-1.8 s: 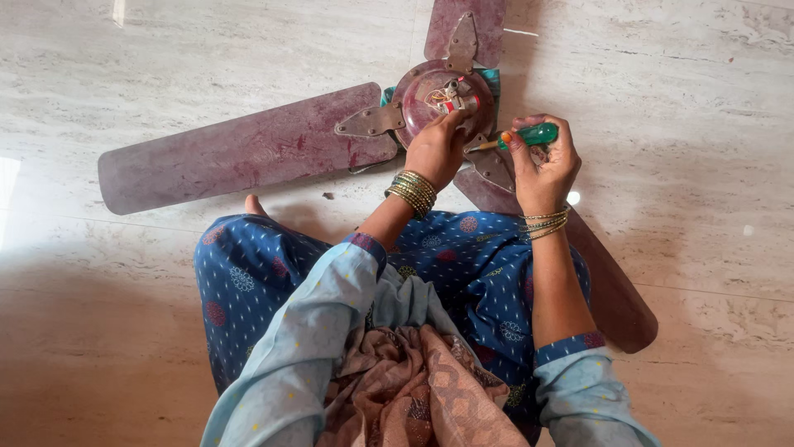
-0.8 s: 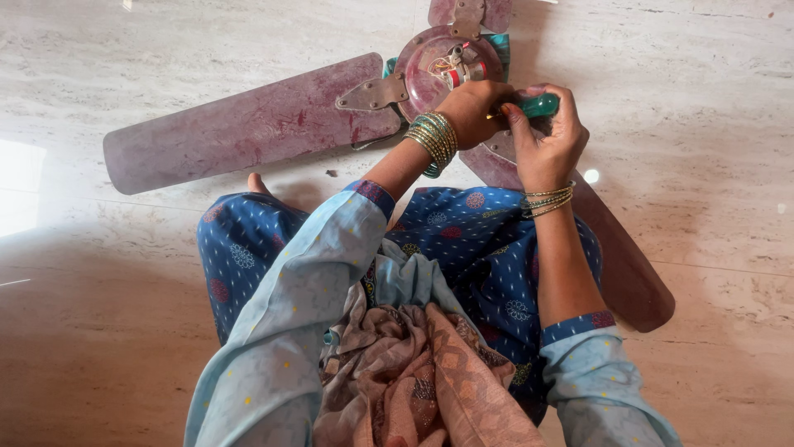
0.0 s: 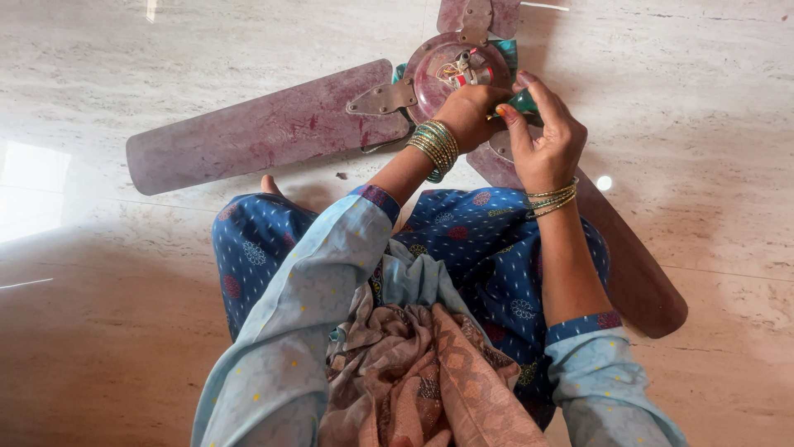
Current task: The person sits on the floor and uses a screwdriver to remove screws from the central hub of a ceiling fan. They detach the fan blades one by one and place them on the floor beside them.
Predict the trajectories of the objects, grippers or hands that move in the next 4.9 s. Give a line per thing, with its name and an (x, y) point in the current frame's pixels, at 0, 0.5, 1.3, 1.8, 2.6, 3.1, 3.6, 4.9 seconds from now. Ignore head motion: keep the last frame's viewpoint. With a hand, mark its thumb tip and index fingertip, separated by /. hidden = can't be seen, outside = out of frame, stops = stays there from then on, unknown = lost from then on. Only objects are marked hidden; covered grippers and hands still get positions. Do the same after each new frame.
green-handled screwdriver: (514, 106) (522, 104) (519, 106) (518, 107) (515, 107) (515, 104) (525, 104) (521, 91)
left hand: (509, 122)/(515, 100) (516, 119)/(522, 100) (515, 118)/(520, 100) (515, 117)/(519, 100) (456, 189)/(443, 198) (447, 166)/(438, 170) (534, 117)/(535, 88) (515, 99)/(513, 82)
right hand: (504, 104)/(525, 73) (533, 101)/(550, 63) (528, 107)/(538, 81) (528, 107)/(540, 81) (528, 104)/(540, 82) (527, 104)/(536, 79) (542, 108)/(547, 80) (518, 94)/(541, 61)

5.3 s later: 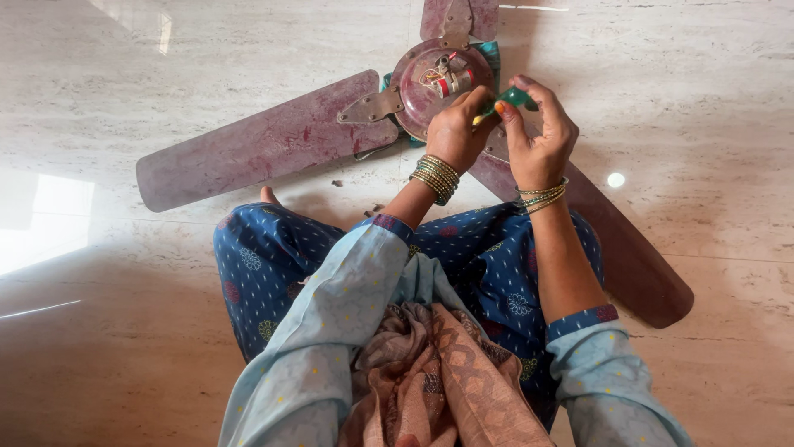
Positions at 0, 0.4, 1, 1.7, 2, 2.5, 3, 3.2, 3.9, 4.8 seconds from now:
green-handled screwdriver: (499, 106) (494, 103) (496, 98) (505, 106) (500, 108) (496, 112) (493, 114) (492, 114) (487, 118) (482, 116)
left hand: (502, 114)/(492, 98) (499, 116)/(497, 90) (494, 114)/(488, 90) (460, 187)/(456, 181) (434, 227)/(435, 219) unknown
right hand: (501, 95)/(518, 82) (500, 95)/(507, 71) (497, 105)/(512, 73) (509, 103)/(529, 77) (502, 105)/(522, 79) (503, 107)/(521, 80) (501, 109)/(521, 83) (501, 109)/(520, 83) (490, 114)/(507, 90) (493, 113)/(500, 87)

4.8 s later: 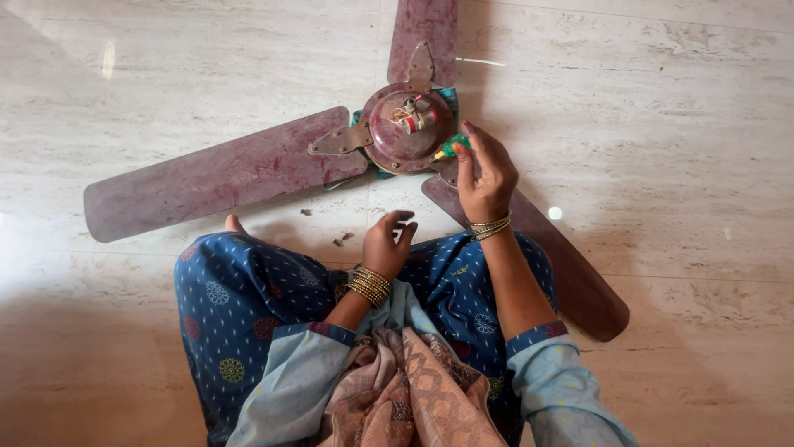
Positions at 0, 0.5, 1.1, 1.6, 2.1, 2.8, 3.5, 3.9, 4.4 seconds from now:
left hand: (416, 225)/(410, 215) (457, 167)/(456, 128) (458, 159)/(459, 135) (454, 159)/(458, 129) (403, 238)/(396, 229) (408, 239)/(401, 232) (410, 202)/(406, 187) (453, 156)/(453, 131) (464, 153)/(462, 133)
right hand: (461, 144)/(468, 122) (465, 147)/(468, 124) (464, 149)/(468, 128) (457, 152)/(468, 133) (465, 148)/(484, 129) (462, 153)/(483, 134) (454, 149)/(459, 126) (446, 155)/(456, 135) (463, 145)/(473, 127)

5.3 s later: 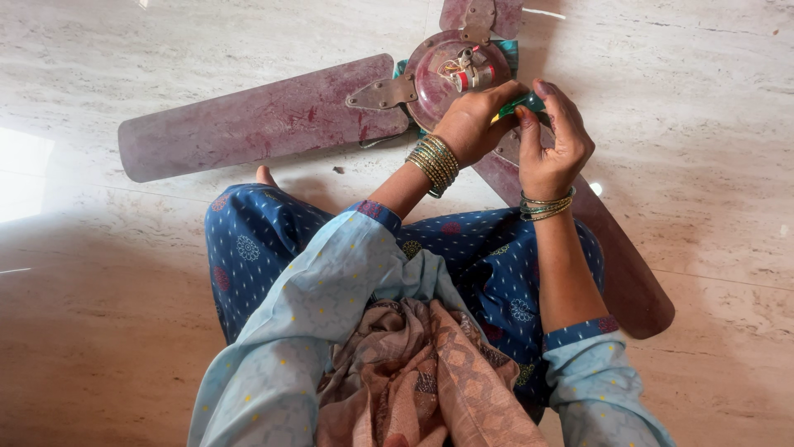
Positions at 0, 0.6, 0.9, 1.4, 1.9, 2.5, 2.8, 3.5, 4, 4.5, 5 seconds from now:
green-handled screwdriver: (515, 107) (514, 106) (515, 106) (518, 106) (519, 107) (516, 105) (513, 107) (329, 180) (363, 158) stops
left hand: (522, 118)/(527, 93) (523, 118)/(527, 93) (521, 117)/(527, 93) (521, 119)/(527, 93) (520, 120)/(526, 90) (526, 115)/(526, 90) (522, 116)/(528, 86) (309, 146)/(329, 146) (361, 143)/(369, 149) stops
right hand: (523, 104)/(540, 83) (525, 106)/(542, 84) (525, 106)/(542, 83) (526, 105)/(542, 86) (523, 101)/(537, 84) (522, 105)/(535, 84) (518, 104)/(532, 86) (478, 116)/(485, 114) (483, 118)/(480, 115) (476, 119)/(481, 114) (482, 121)/(474, 115)

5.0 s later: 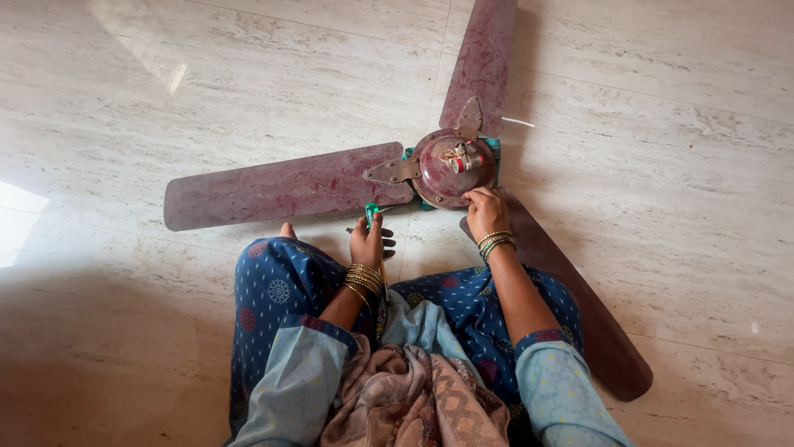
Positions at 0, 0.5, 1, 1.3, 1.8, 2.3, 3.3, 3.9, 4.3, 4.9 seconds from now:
green-handled screwdriver: (373, 225) (374, 222) (375, 224) (374, 225) (377, 225) (364, 220) (462, 187) (537, 190) (539, 207) (618, 284)
maroon fan blade: (561, 287) (561, 287) (561, 287) (561, 287) (561, 287) (561, 287) (561, 287) (561, 287) (561, 285) (630, 370)
small metal screw: (466, 199) (468, 199) (464, 197) (466, 199) (466, 200) (424, 223) (402, 261) stops
left hand: (377, 213)/(380, 221) (377, 213)/(380, 218) (379, 213)/(380, 218) (378, 214)/(379, 218) (380, 215)/(381, 219) (368, 210)/(370, 214) (396, 211)/(384, 206) (396, 214)/(360, 212) (469, 234)/(463, 230) (544, 285)/(532, 282)
right hand: (472, 200)/(465, 195) (469, 196)/(473, 195) (464, 199)/(468, 191) (464, 200)/(470, 193) (469, 200)/(467, 197) (425, 227)/(425, 222) (452, 199)/(453, 198) (524, 193)/(526, 190) (530, 218)/(530, 218) (600, 291)/(613, 297)

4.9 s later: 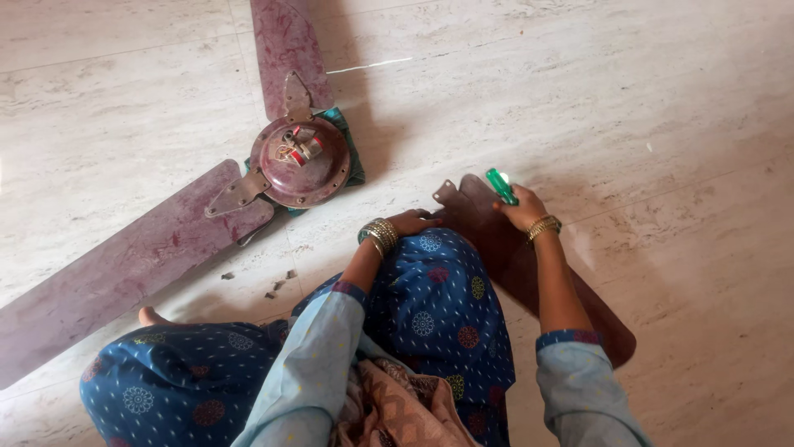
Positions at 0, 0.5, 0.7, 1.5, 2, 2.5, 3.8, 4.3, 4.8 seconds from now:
green-handled screwdriver: (505, 191) (500, 205) (498, 203) (474, 133) (404, 135) (434, 125) (430, 158) (340, 143) (332, 142)
maroon ceiling fan: (300, 160) (300, 160) (300, 160) (296, 161) (278, 174) (301, 158) (292, 161) (265, 167) (280, 171)
maroon fan blade: (536, 268) (535, 285) stops
left hand: (442, 221)/(433, 220) (435, 205)/(428, 200) (351, 195)/(325, 193) (191, 176)/(197, 177) (351, 210)/(311, 180) (364, 151)/(352, 123) (351, 176)/(345, 145) (286, 210)/(234, 195) (281, 204)/(274, 203)
right hand: (492, 204)/(504, 205) (491, 215)/(502, 212) (490, 213)/(501, 213) (463, 132)/(477, 117) (400, 125)/(417, 119) (446, 118)/(452, 117) (452, 134)/(450, 134) (339, 148)/(326, 127) (334, 149)/(314, 126)

